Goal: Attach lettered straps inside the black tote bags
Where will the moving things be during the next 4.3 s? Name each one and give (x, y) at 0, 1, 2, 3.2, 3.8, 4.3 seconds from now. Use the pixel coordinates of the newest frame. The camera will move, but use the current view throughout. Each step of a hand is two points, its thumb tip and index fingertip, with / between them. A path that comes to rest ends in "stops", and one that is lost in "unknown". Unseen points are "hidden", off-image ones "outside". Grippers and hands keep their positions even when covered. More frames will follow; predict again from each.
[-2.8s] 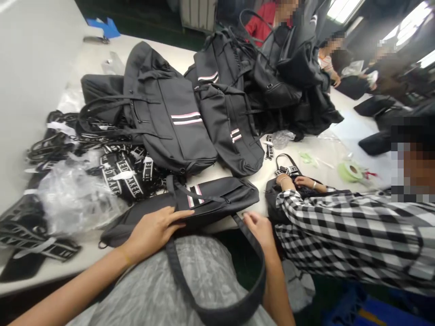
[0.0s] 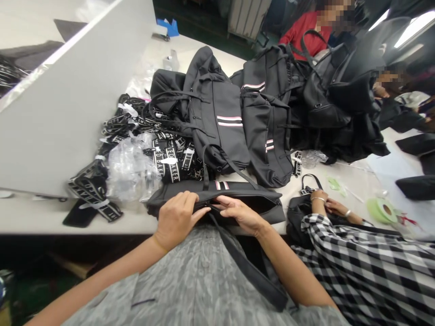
black tote bag with striped trim: (214, 201) (218, 199) (209, 199) (221, 202) (224, 216) (217, 207)
left hand: (206, 207)/(197, 203) (201, 208)/(218, 206) (149, 208)/(153, 208) (204, 148)/(198, 150) (211, 199)/(221, 168) (226, 228)/(234, 230)
right hand: (221, 217)/(208, 199) (226, 206)/(217, 199) (236, 179)/(230, 187) (238, 267)/(242, 282) (248, 268)/(242, 272) (272, 254)/(267, 260)

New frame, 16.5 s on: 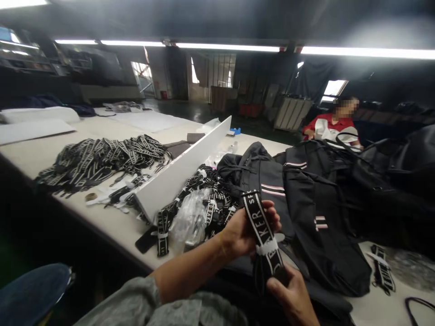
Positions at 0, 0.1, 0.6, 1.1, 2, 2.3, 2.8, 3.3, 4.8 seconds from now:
bundled black lettered strap: (264, 240) (262, 242) (259, 243) (250, 232) (246, 258) (250, 265) (239, 277) (253, 286) (251, 294)
left hand: (264, 208)/(272, 206) (263, 210)/(272, 208) (265, 234)/(272, 235) (253, 213)/(262, 223) (210, 231)/(241, 237) (203, 258)/(232, 242) (291, 292)/(296, 279) (275, 268)/(269, 268) (284, 274)/(277, 262)
right hand: (265, 278)/(261, 260) (260, 277)/(255, 273) (278, 266)/(265, 274) (273, 284)/(268, 268) (313, 284)/(306, 287) (308, 276)/(304, 283) (294, 280)/(288, 276) (293, 292)/(285, 289) (290, 278)/(287, 274)

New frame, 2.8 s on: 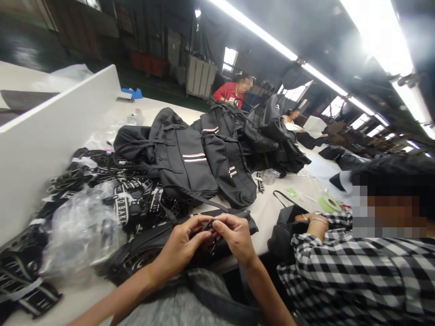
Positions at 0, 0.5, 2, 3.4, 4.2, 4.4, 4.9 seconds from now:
black tote bag with striped trim: (173, 244) (173, 244) (173, 244) (173, 244) (205, 239) (201, 238) (193, 235)
bundled black lettered strap: (170, 254) (187, 248) (187, 255) (178, 259) (195, 262) (202, 234) (205, 248)
left hand: (213, 232)/(216, 221) (199, 224)/(196, 226) (207, 223)/(202, 218) (213, 240)/(217, 232) (201, 253)/(215, 221) unknown
right hand: (214, 223)/(210, 223) (216, 230)/(211, 231) (212, 223)/(210, 221) (240, 222)/(239, 224) (242, 181)/(237, 180) (253, 174)/(246, 171) (208, 247)/(208, 252)

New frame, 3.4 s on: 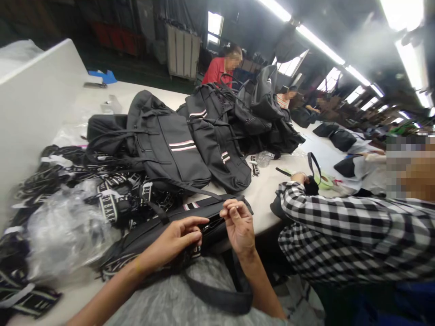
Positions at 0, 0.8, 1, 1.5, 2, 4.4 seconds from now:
black tote bag with striped trim: (177, 231) (193, 232) (191, 230) (185, 227) (187, 223) (175, 236)
bundled black lettered strap: (167, 255) (174, 265) (178, 235) (200, 237) (203, 234) hidden
left hand: (204, 232)/(209, 221) (192, 245)/(205, 211) unknown
right hand: (231, 210)/(230, 212) (226, 168)/(222, 167) (236, 158)/(229, 156) (204, 236)/(204, 240) (207, 230)/(204, 234) (220, 219)/(215, 218)

